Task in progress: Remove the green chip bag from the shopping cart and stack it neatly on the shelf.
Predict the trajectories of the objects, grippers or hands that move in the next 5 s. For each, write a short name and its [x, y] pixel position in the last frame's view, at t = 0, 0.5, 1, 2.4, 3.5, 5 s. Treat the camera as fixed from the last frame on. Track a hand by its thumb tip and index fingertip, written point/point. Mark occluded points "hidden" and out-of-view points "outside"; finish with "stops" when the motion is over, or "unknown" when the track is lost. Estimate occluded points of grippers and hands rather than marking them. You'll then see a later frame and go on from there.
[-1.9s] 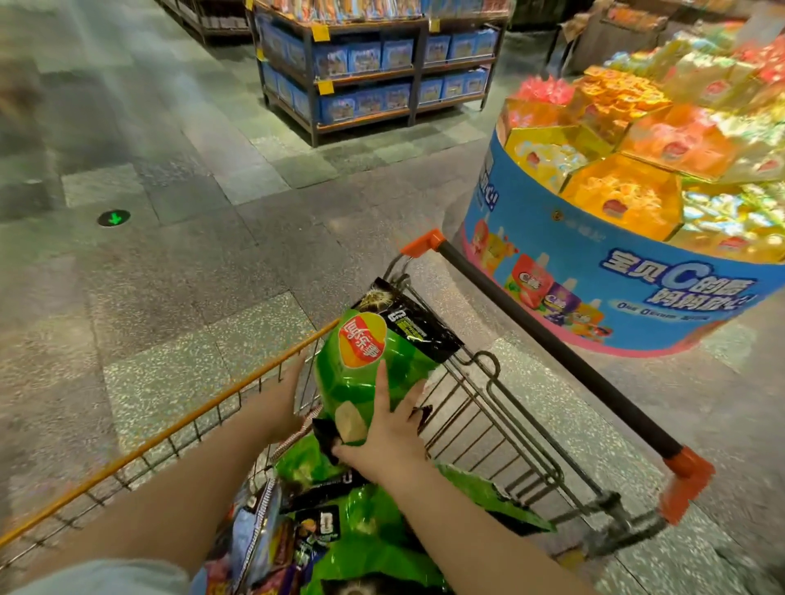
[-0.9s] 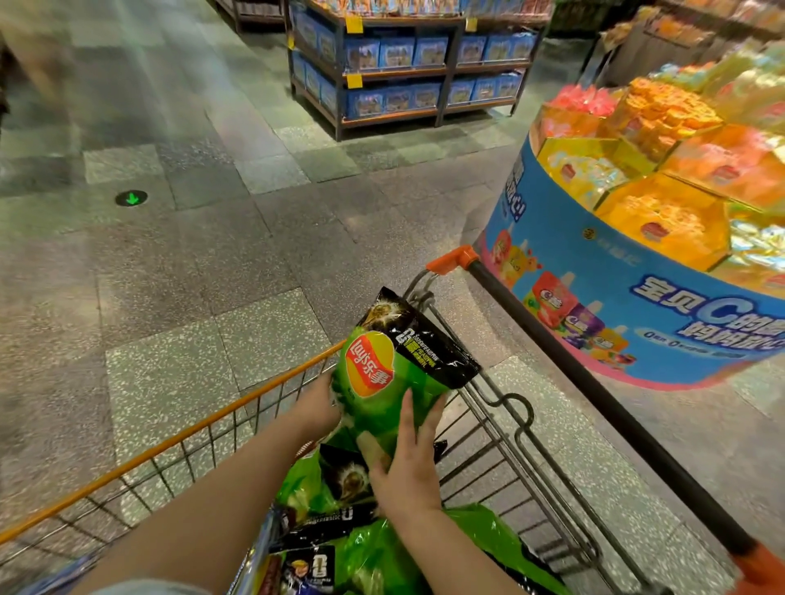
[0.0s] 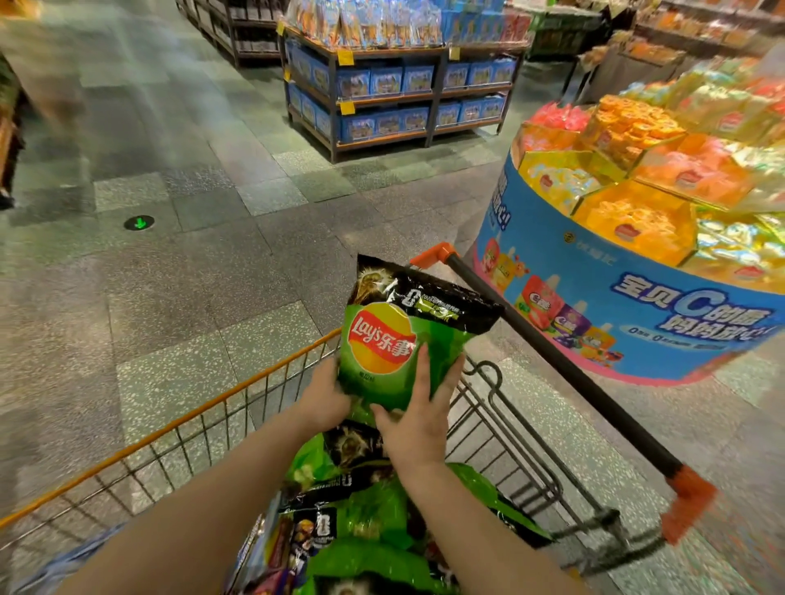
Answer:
green Lay's chip bag: [402, 337] [397, 307] outside hidden hidden hidden
left hand: [354, 400]/[349, 363] [337, 412]/[313, 312] unknown
right hand: [371, 402]/[424, 340] [378, 382]/[457, 276] outside/[282, 417] unknown

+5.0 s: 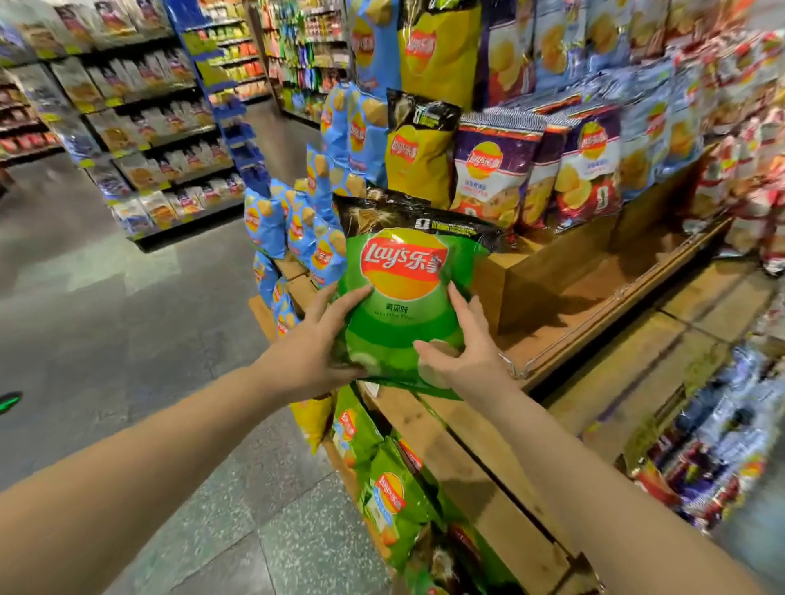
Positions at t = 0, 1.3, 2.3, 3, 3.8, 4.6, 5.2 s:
green Lay's chip bag: [405, 294] [419, 235] [441, 254] [437, 259] [422, 250] [414, 243] [422, 244]
left hand: [369, 371]/[371, 282] [408, 295]/[414, 236] [420, 307]/[435, 266] [409, 292]/[427, 268] [398, 255]/[395, 214] [411, 290]/[435, 256] [436, 271]/[451, 233]
right hand: [417, 341]/[448, 282] [423, 302]/[456, 260] [452, 316]/[456, 271] [440, 340]/[468, 284] [421, 298]/[437, 251] [439, 290]/[457, 252] [445, 282]/[476, 255]

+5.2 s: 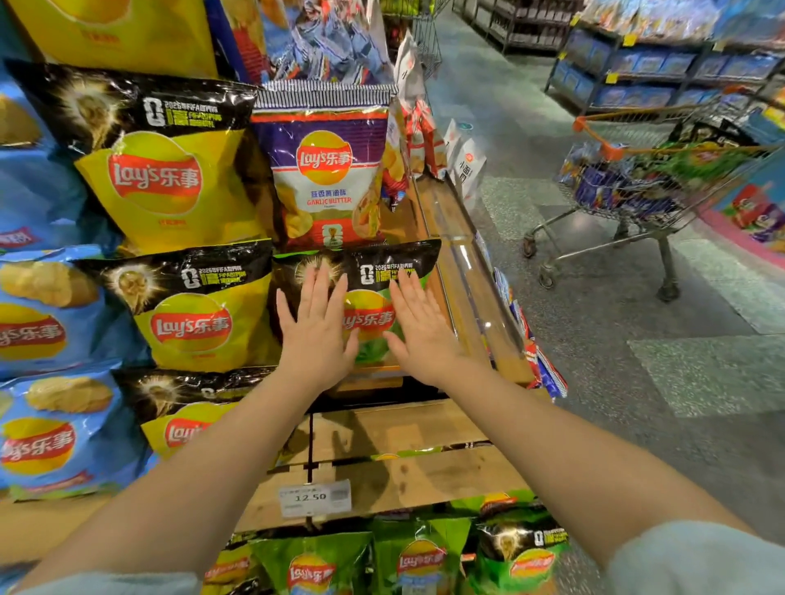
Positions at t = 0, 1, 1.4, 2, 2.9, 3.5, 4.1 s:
green Lay's chip bag: [362, 304] [753, 549] [753, 549] hidden hidden hidden hidden
left hand: [360, 324]/[341, 269] outside outside outside outside outside [781, 105]/[779, 102]
right hand: [382, 327]/[392, 277] outside outside outside outside outside outside/[776, 101]

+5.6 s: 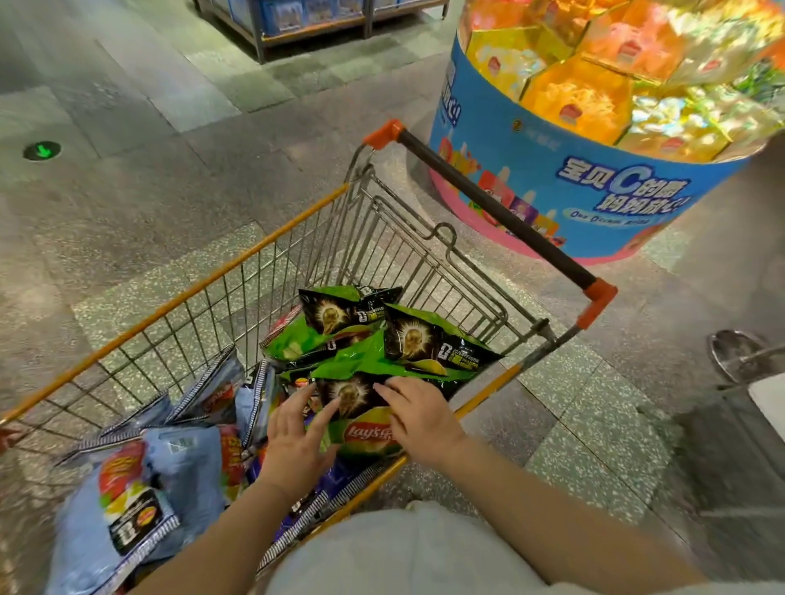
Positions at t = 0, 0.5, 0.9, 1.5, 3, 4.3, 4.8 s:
green Lay's chip bag: [365, 415] [367, 414] [385, 359] [420, 327] [256, 368] hidden hidden
left hand: [340, 447]/[333, 394] [339, 477]/[336, 396] [346, 463]/[345, 376] [379, 397]/[376, 331] [320, 576]/outside unknown
right hand: [391, 419]/[381, 389] [391, 372]/[396, 375] [423, 288]/[417, 292] [453, 309]/[481, 262] [390, 534]/[393, 412] unknown

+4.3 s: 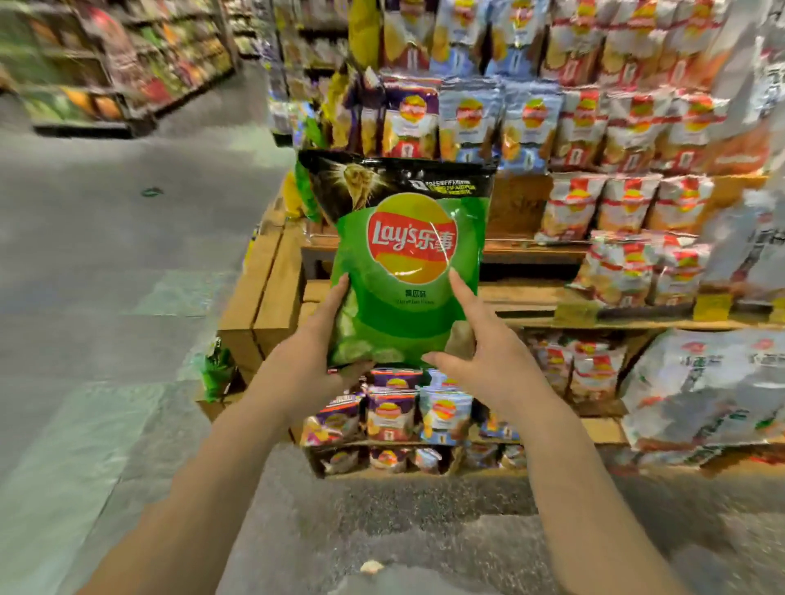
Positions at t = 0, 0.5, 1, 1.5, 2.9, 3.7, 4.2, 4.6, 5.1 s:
green Lay's chip bag: [402, 260] [273, 242] [127, 221] [123, 192] [298, 174] [331, 248] [319, 259] [320, 258] [307, 239]
left hand: [373, 359]/[341, 273] [249, 298]/[200, 220] [61, 264]/outside [19, 213]/outside [189, 133]/[197, 91] [252, 192]/[286, 173] [271, 198]/[292, 185] [263, 206]/[278, 200] [255, 170]/[270, 165]
right hand: [422, 350]/[451, 259] [285, 274]/[291, 202] [94, 243]/[97, 178] [44, 199]/[51, 142] [193, 139]/[216, 122] [252, 202]/[272, 205] [262, 215]/[280, 215] [261, 206]/[280, 199] [252, 176]/[268, 178]

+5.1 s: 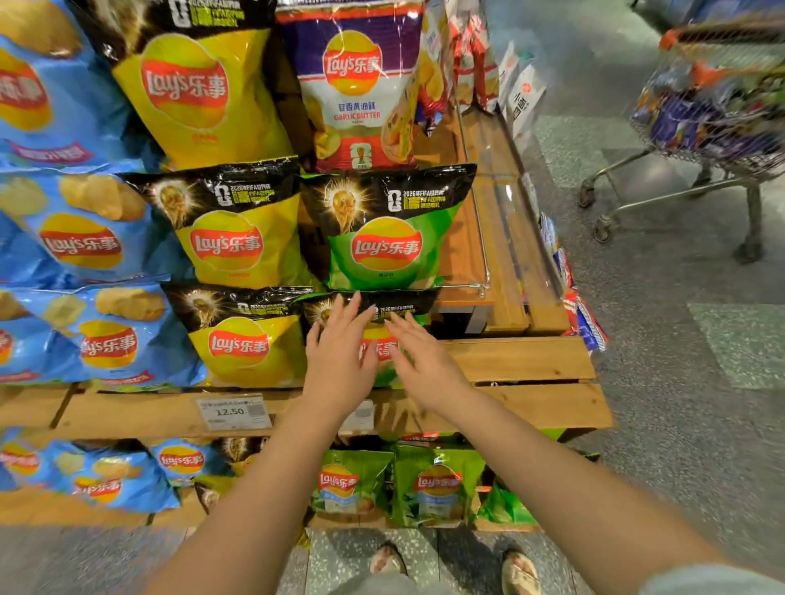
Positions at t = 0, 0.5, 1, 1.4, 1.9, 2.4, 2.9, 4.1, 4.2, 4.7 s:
green Lay's chip bag: [370, 340] [344, 329] [344, 329] [344, 329] hidden hidden hidden hidden hidden hidden
left hand: [373, 337]/[372, 299] [519, 323]/[509, 279] outside outside outside outside outside outside outside outside
right hand: [389, 344]/[384, 317] [522, 320]/[491, 298] outside outside outside outside outside outside outside outside

